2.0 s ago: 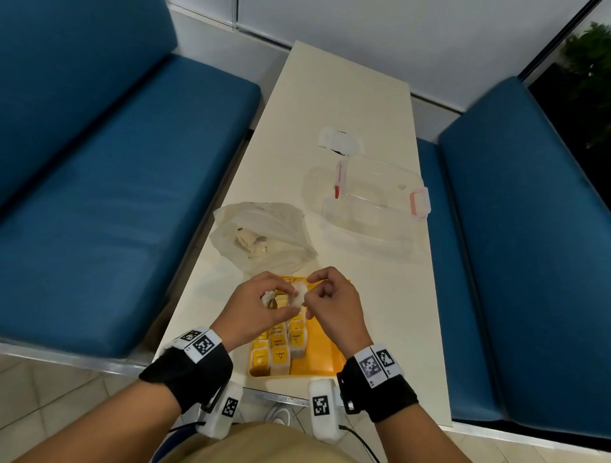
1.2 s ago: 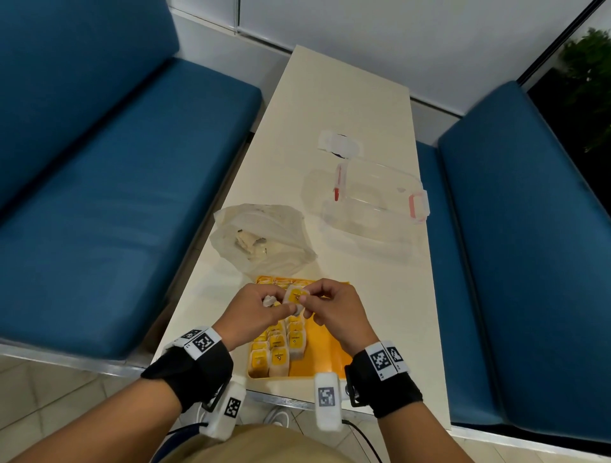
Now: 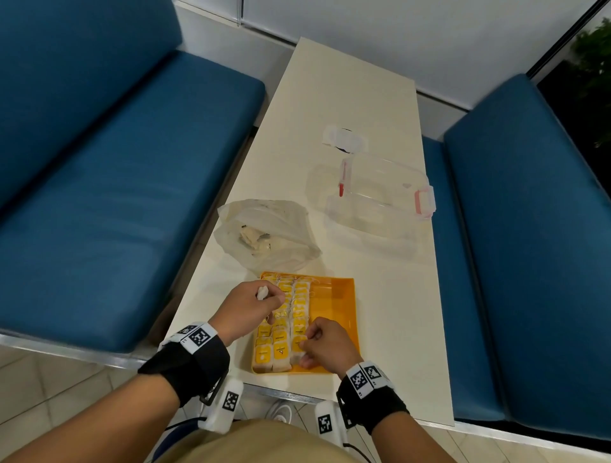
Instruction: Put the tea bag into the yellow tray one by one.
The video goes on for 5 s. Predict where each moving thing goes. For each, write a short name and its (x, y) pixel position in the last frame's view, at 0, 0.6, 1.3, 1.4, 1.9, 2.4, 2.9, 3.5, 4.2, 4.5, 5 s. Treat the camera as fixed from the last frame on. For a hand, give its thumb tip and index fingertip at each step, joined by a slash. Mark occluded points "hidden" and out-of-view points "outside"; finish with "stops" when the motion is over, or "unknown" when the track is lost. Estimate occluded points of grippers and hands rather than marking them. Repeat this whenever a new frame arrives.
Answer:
yellow-tagged tea bag: hidden hidden hidden (271, 289) (292, 295) (294, 294) (303, 294) (305, 353) (300, 350) stops
left hand: (281, 297)/(283, 302) (281, 297)/(282, 301) (282, 277)/(287, 290) (274, 264)/(290, 285) (292, 285)/(298, 290) (295, 285)/(298, 286) (301, 299)/(296, 297) (272, 301)/(276, 287) (265, 308)/(264, 274) (266, 308)/(265, 273) (272, 284)/(268, 279)
right hand: (303, 345)/(307, 338) (305, 346)/(310, 339) (304, 342)/(306, 340) (300, 322)/(305, 323) (298, 299)/(302, 290) (301, 294)/(302, 289) (307, 293)/(310, 292) (310, 354)/(314, 348) (309, 350)/(310, 343) (310, 352)/(310, 343) (309, 341)/(312, 332)

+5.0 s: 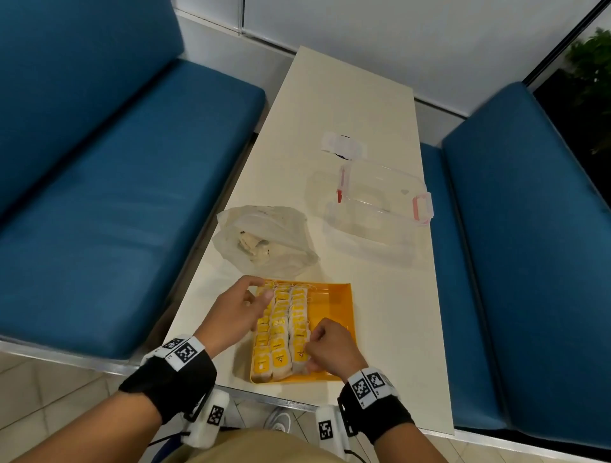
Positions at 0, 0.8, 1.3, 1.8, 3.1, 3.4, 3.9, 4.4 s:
yellow-tagged tea bag: hidden (284, 306) (300, 300) (306, 306) (299, 364) (299, 365) (288, 377) (288, 377)
left hand: (270, 290)/(266, 285) (279, 271)/(302, 291) (295, 307)/(289, 309) (300, 319)/(305, 289) (269, 328)/(269, 314) (270, 325)/(270, 316) (263, 271)/(288, 275) (288, 285)/(298, 296)
right hand: (307, 347)/(310, 339) (286, 312)/(292, 308) (300, 301)/(304, 296) (310, 305)/(315, 305) (297, 367)/(303, 354) (294, 375)/(309, 344) (276, 322)/(272, 311) (282, 309)/(286, 307)

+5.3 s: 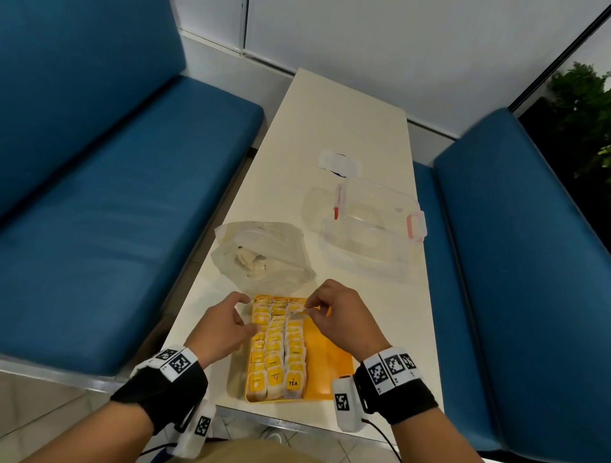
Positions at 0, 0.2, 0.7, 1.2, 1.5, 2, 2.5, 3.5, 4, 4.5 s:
translucent plastic bag: (263, 256) (263, 256) (263, 256) (263, 256) (263, 256) (263, 256) (266, 242) (267, 246) stops
left hand: (261, 323)/(253, 305) (252, 334)/(257, 300) (243, 341)/(248, 306) (242, 345)/(246, 307) (241, 346)/(246, 308) (240, 314)/(239, 295) (236, 244)/(241, 223) (274, 253)/(270, 253) (276, 244)/(266, 247) (277, 249)/(267, 253)
right hand: (310, 310)/(306, 309) (322, 307)/(314, 309) (314, 316)/(310, 316) (303, 314)/(306, 316) (306, 312)/(308, 312) (304, 301)/(317, 293) (304, 234)/(304, 241) (298, 236)/(299, 245) (300, 239)/(301, 247) (301, 242)/(302, 249)

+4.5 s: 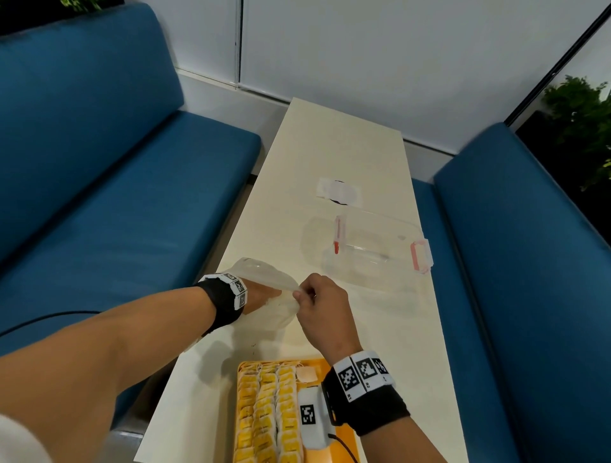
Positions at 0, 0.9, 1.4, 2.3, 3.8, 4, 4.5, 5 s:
bunch of tea bags: hidden (256, 290) (256, 364) (249, 375) stops
yellow-tagged tea bag: hidden hidden hidden (305, 359) (303, 374) stops
left hand: (276, 291)/(265, 297) (274, 286)/(280, 272) (267, 350)/(276, 342) (260, 352)/(271, 351) (260, 361)/(270, 357) stops
right hand: (300, 288)/(300, 297) (311, 292)/(314, 302) (302, 343)/(302, 322) (316, 355)/(315, 355) (311, 374)/(307, 368) (311, 374)/(306, 371) (322, 374)/(312, 372) (314, 373)/(301, 378)

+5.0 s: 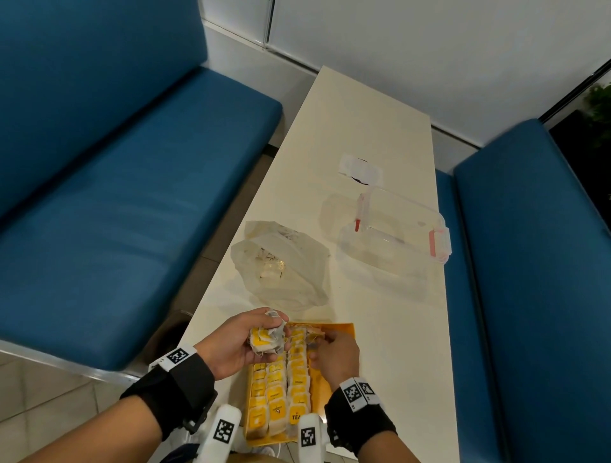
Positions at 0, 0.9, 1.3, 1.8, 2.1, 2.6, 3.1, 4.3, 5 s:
bunch of tea bags: (267, 338) (269, 336) (277, 336) (280, 340) (281, 342) (288, 346) (271, 341) (262, 342) (270, 335)
yellow-tagged tea bag: hidden hidden hidden (298, 332) (306, 336) (310, 347) (321, 340) (315, 345) (315, 343)
left hand: (282, 321)/(291, 319) (284, 320)/(291, 318) (289, 307)/(301, 321) (303, 316)/(306, 321) (303, 335)/(305, 322) (314, 347)/(312, 334) (294, 335)/(292, 329) (284, 338)/(282, 332) (290, 319)/(292, 323)
right hand: (324, 341)/(312, 344) (328, 343)/(323, 337) (296, 336)/(295, 314) (301, 339)/(305, 337) (304, 345)/(312, 327) (308, 350)/(314, 344) (331, 344)/(336, 340) (327, 347)/(320, 341) (324, 332)/(320, 326)

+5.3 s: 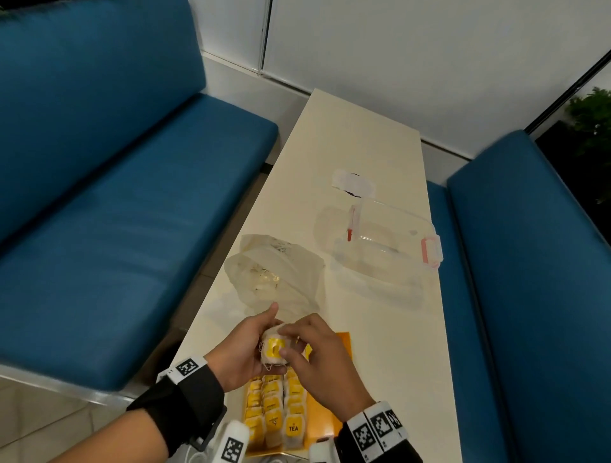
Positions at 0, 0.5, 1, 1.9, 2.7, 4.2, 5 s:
bunch of tea bags: (273, 353) (274, 359) (279, 348) (260, 355) (257, 359) (271, 353) (265, 352)
yellow-tagged tea bag: (277, 347) (284, 353) (307, 340) (319, 374) (310, 362) (309, 371) hidden
yellow-tagged tea bag: hidden hidden hidden hidden hidden (292, 345) (320, 358)
left hand: (281, 303)/(297, 328) (293, 322)/(302, 335) (300, 347)/(303, 332) (281, 351)/(281, 337) (280, 356)/(279, 344) (290, 344)/(295, 337) (281, 346)/(285, 337)
right hand: (282, 350)/(275, 331) (290, 356)/(283, 344) (309, 342)/(311, 338) (331, 370)/(324, 367) (314, 359)/(317, 353) (295, 344)/(296, 340) (326, 350)/(326, 351)

